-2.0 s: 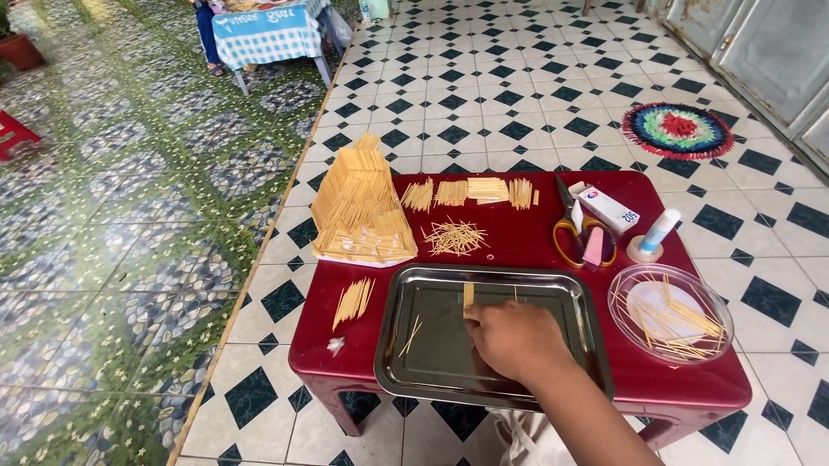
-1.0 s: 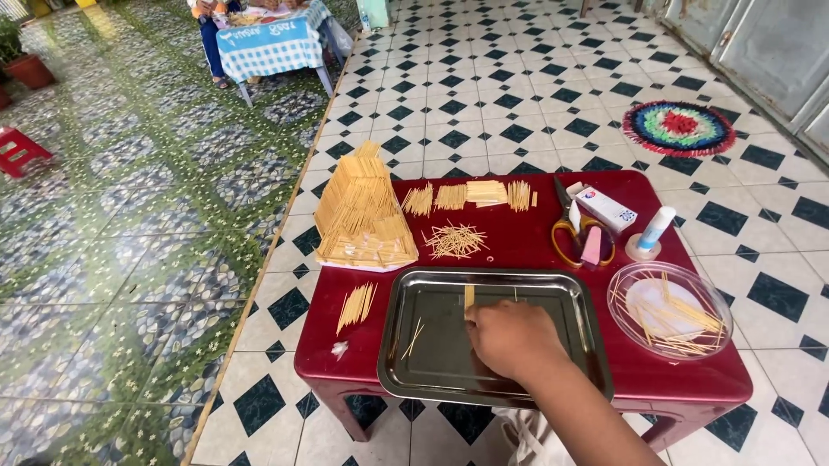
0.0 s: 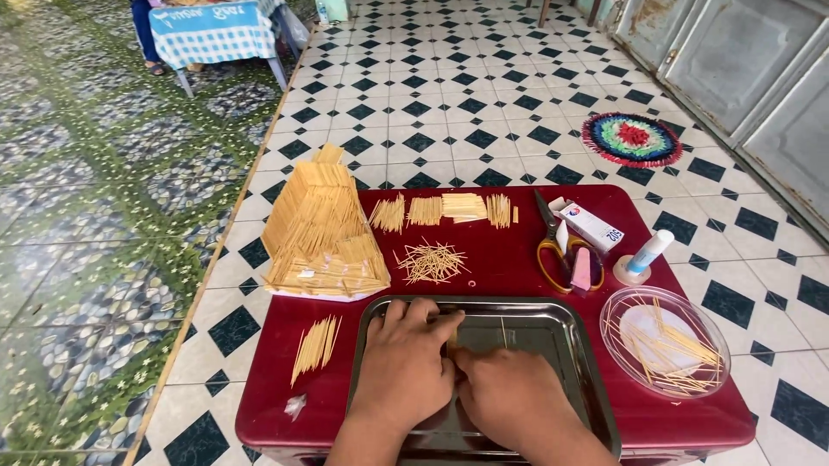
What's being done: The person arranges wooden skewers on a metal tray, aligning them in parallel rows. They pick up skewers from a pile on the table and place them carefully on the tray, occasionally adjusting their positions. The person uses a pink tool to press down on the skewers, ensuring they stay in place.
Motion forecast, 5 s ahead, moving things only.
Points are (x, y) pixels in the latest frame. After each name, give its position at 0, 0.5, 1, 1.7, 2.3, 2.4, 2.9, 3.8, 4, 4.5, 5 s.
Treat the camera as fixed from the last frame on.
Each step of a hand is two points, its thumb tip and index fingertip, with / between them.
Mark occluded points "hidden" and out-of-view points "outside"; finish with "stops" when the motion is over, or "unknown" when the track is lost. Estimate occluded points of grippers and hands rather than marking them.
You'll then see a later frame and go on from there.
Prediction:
left hand: (441, 360)/(461, 317) (447, 359)/(459, 328) (445, 356)/(456, 316) (443, 356)/(454, 327) (449, 347)/(454, 327) (452, 345)/(454, 329) (461, 347)/(454, 331) (458, 353)/(453, 331) (454, 348)/(460, 322) stops
right hand: (469, 380)/(469, 377) (474, 378)/(461, 362) (473, 382)/(470, 376) (468, 380)/(460, 363) (476, 378)/(454, 357) (473, 381)/(458, 364) (471, 385)/(464, 380) (472, 369)/(463, 351) stops

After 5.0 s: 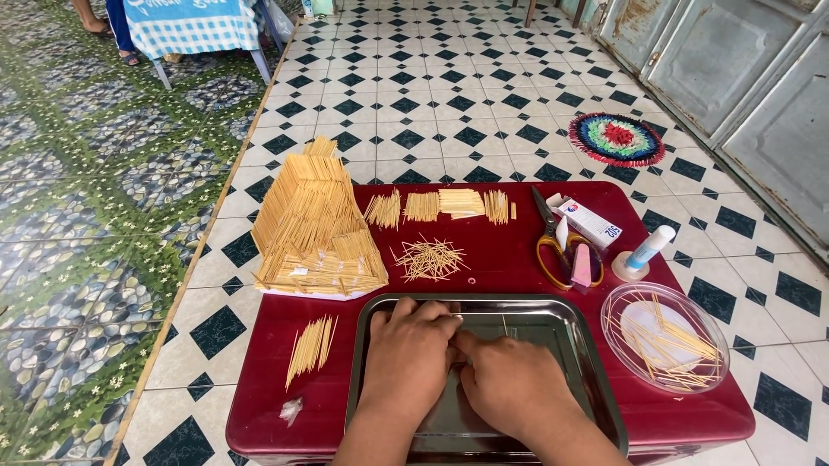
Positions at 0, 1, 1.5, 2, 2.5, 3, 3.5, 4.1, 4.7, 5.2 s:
left hand: (452, 340)/(460, 323) (451, 350)/(457, 322) (440, 355)/(458, 327) (442, 340)/(458, 304) (491, 349)/(514, 303) (512, 343)/(509, 315) (483, 326)/(484, 345) (470, 343)/(469, 347) (481, 342)/(484, 347) (472, 342)/(476, 351)
right hand: (474, 367)/(460, 347) (472, 380)/(451, 340) (483, 371)/(462, 353) (576, 340)/(515, 311) (573, 347)/(490, 324) (576, 371)/(503, 373) (556, 389)/(487, 337) (549, 394)/(480, 330) (552, 396)/(486, 329) (543, 402)/(483, 329)

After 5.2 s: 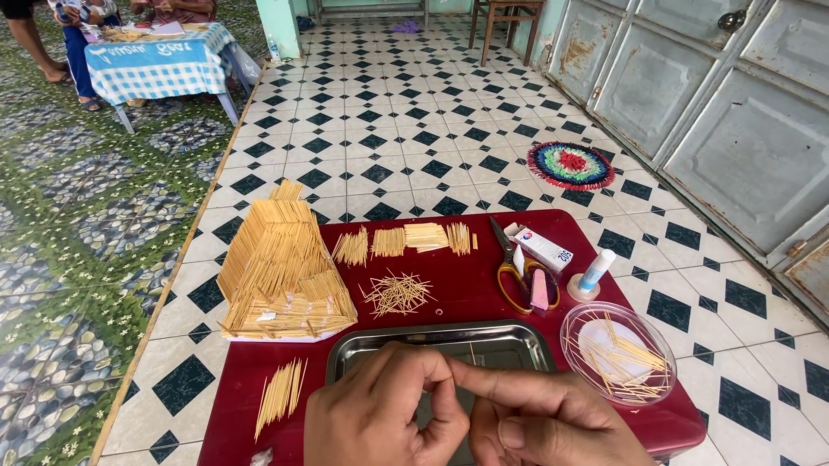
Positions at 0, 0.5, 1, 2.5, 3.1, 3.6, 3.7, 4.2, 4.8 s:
left hand: (433, 379)/(436, 387) (433, 379)/(432, 389) (431, 383)/(429, 386) (399, 385)/(425, 352) (405, 381)/(427, 359) (403, 383)/(421, 353) (402, 383)/(422, 353) (406, 387)/(426, 360) (403, 387)/(425, 361)
right hand: (501, 430)/(444, 364) (505, 429)/(444, 361) (498, 407)/(446, 364) (453, 399)/(425, 374) (444, 410)/(427, 374) (442, 407)/(432, 384) stops

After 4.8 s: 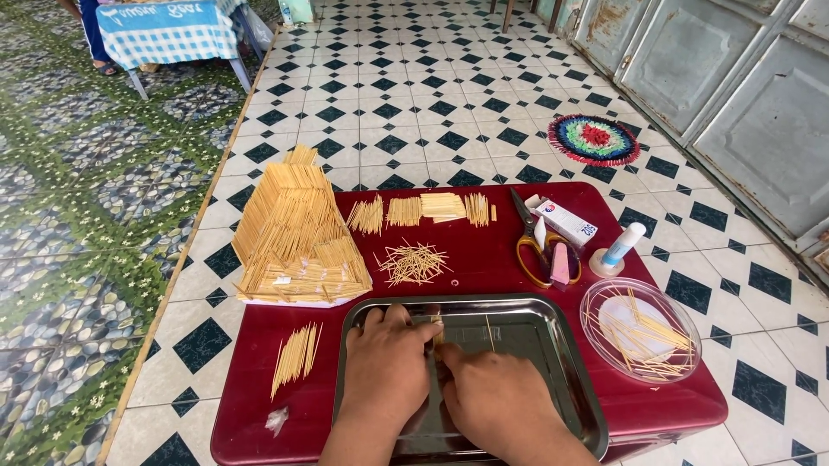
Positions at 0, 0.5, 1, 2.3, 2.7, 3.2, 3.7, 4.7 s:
single thin wooden skewer: hidden (374, 398) (378, 376) (438, 319) (439, 324) (436, 319) (434, 311) (440, 327)
left hand: (417, 354)/(440, 330) (379, 333)/(395, 300) (371, 413)/(358, 395) (436, 332)/(438, 315) (437, 336)/(437, 310) (440, 329)/(432, 294) (441, 329)/(430, 290) (445, 338)/(433, 288)
right hand: (456, 379)/(444, 351) (464, 367)/(449, 340) (479, 349)/(464, 327) (461, 347)/(455, 299) (461, 348)/(447, 302) (468, 355)/(449, 329) (465, 365)/(445, 353) (470, 355)/(445, 313)

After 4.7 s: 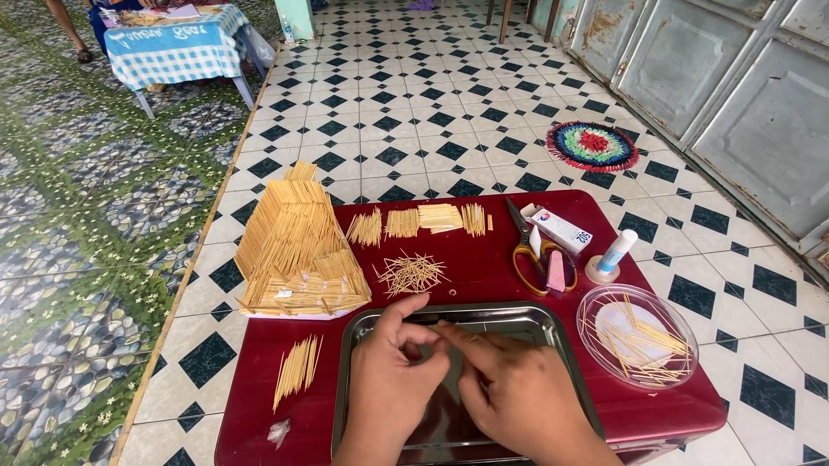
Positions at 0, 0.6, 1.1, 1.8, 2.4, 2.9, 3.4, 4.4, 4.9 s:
single thin wooden skewer: (438, 337) (444, 335) (440, 338) (443, 337) (449, 349) (457, 353) (462, 341) stops
left hand: (443, 348)/(431, 298) (443, 344)/(426, 295) (441, 353)/(428, 293) (441, 350)/(425, 297) (449, 363)/(440, 298) (457, 368)/(455, 307) (457, 349)/(461, 354) (450, 343)/(455, 339) (455, 345)/(460, 336)
right hand: (468, 364)/(443, 323) (473, 362)/(453, 317) (472, 370)/(439, 322) (476, 361)/(448, 324) (457, 360)/(450, 340) (468, 355)/(466, 362) (481, 332)/(471, 327) (481, 335)/(469, 321) (473, 342)/(466, 346)

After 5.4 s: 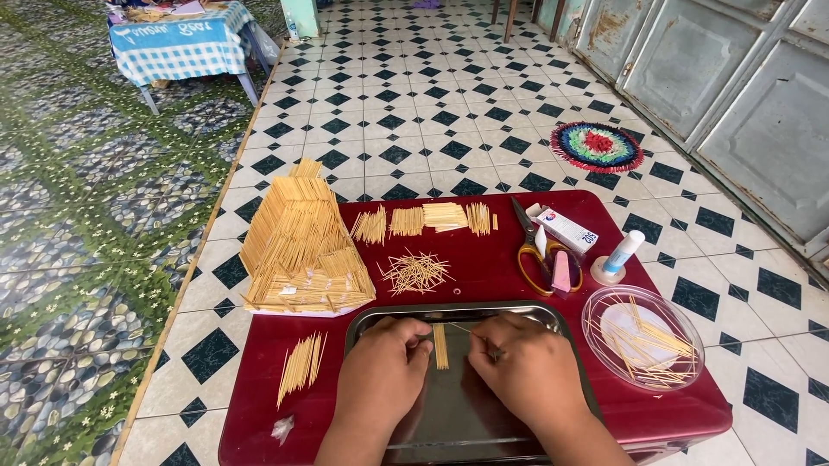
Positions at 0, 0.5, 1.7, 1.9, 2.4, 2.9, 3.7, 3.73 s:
left hand: (427, 343)/(430, 333) (434, 356)/(445, 331) (431, 367)/(447, 333) (434, 370)/(446, 335) stops
right hand: (484, 336)/(479, 344) (471, 344)/(474, 355) (457, 361)/(469, 370) (457, 362)/(470, 371) (455, 365)/(467, 370) (454, 367)/(463, 370) stops

